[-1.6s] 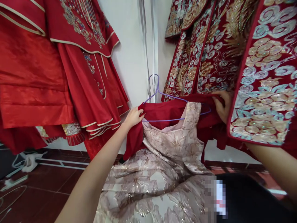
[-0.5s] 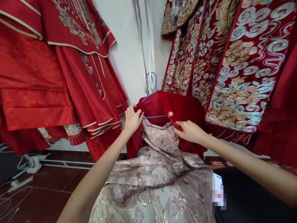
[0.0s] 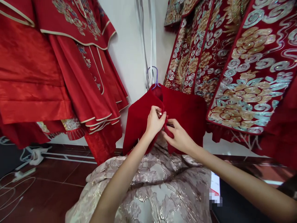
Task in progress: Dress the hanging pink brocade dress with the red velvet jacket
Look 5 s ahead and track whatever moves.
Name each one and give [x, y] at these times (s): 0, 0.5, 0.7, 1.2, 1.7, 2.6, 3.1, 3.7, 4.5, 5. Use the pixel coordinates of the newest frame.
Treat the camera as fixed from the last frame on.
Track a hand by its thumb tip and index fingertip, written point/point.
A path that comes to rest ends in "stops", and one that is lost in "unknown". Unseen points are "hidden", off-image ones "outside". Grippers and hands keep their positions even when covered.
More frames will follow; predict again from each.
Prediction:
red velvet jacket: [168, 114] [167, 119] [167, 122] stops
left hand: [165, 113]/[162, 112] [160, 120]/[157, 115] [160, 120]/[159, 118] [163, 121]/[162, 120] [162, 120]/[163, 120] [162, 120]/[162, 122] [160, 120]/[161, 122] [164, 119]/[165, 118] [156, 130]/[158, 127] [167, 137]/[166, 127]
right hand: [164, 134]/[164, 134] [169, 120]/[166, 115] [166, 119]/[165, 116] [168, 119]/[163, 117] [167, 119]/[164, 113] [165, 120]/[163, 108] [164, 121]/[161, 109] [165, 118]/[165, 108] [162, 142]/[165, 132] [186, 135]/[187, 134]

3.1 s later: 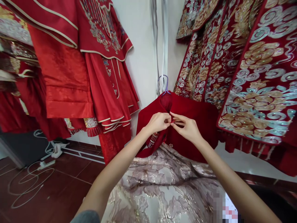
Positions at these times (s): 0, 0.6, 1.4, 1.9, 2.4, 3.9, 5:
left hand: [169, 124]/[169, 125] [173, 123]/[174, 122] [164, 133]/[166, 130] [175, 141]/[175, 131] unknown
right hand: [173, 124]/[170, 113] [174, 121]/[174, 112] [169, 145]/[173, 136] [193, 138]/[195, 138] [178, 140]/[178, 138] [185, 136]/[189, 134] [175, 140]/[175, 135]

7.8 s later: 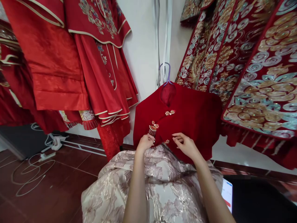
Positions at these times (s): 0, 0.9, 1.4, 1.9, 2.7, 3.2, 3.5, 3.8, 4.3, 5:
left hand: [152, 140]/[155, 139] [159, 143]/[162, 141] [162, 145]/[161, 142] [162, 143]/[161, 141] [161, 143]/[161, 142] [161, 142]/[161, 142] [149, 131]/[151, 129] [153, 134]/[155, 134] [158, 144]/[160, 142] [163, 143]/[160, 141]
right hand: [174, 138]/[172, 136] [166, 142]/[167, 140] [165, 142]/[165, 141] [165, 141]/[165, 140] [165, 141]/[165, 140] [165, 141]/[164, 140] [177, 133]/[178, 130] [174, 136]/[173, 135] [167, 152]/[167, 150] [165, 142]/[165, 140]

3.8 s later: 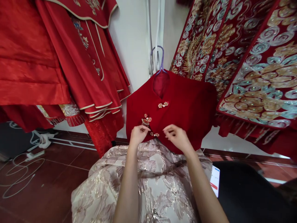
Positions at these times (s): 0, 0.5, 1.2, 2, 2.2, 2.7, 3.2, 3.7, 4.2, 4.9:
left hand: [145, 128]/[148, 128] [151, 137]/[153, 135] [156, 136]/[153, 135] [157, 135]/[153, 135] [155, 134]/[153, 135] [150, 122]/[148, 119] [149, 119]/[149, 117] [160, 102]/[161, 104] [169, 104]/[165, 104] [167, 105]/[164, 105]
right hand: [167, 129]/[166, 128] [160, 145]/[160, 143] [158, 135]/[158, 133] [158, 135]/[158, 133] [158, 135]/[158, 133] [164, 138]/[165, 136] [163, 138]/[163, 137] [171, 137]/[171, 136] [187, 142]/[188, 142] [184, 132]/[183, 131]

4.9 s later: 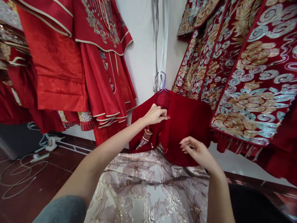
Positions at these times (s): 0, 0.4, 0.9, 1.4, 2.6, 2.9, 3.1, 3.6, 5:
red velvet jacket: [171, 126] [170, 125] [170, 111] [168, 107] [136, 142] stops
pink brocade dress: [155, 187] [155, 187] [155, 187] [155, 187] [151, 168] [151, 170] [150, 172] [155, 172] [152, 172]
left hand: [167, 119]/[165, 119] [164, 118]/[166, 118] [155, 128]/[151, 130] [145, 111]/[142, 110] [136, 107]/[135, 110] [133, 114]/[135, 115] [139, 113]/[142, 115] [150, 110]/[148, 114] [153, 117]/[154, 120]
right hand: [182, 144]/[182, 144] [163, 114]/[164, 107] [170, 119]/[183, 110] [190, 105]/[197, 101] [196, 105]/[202, 104] [202, 121]/[195, 120] [207, 141]/[201, 137] [202, 143]/[200, 139] [184, 107]/[187, 104]

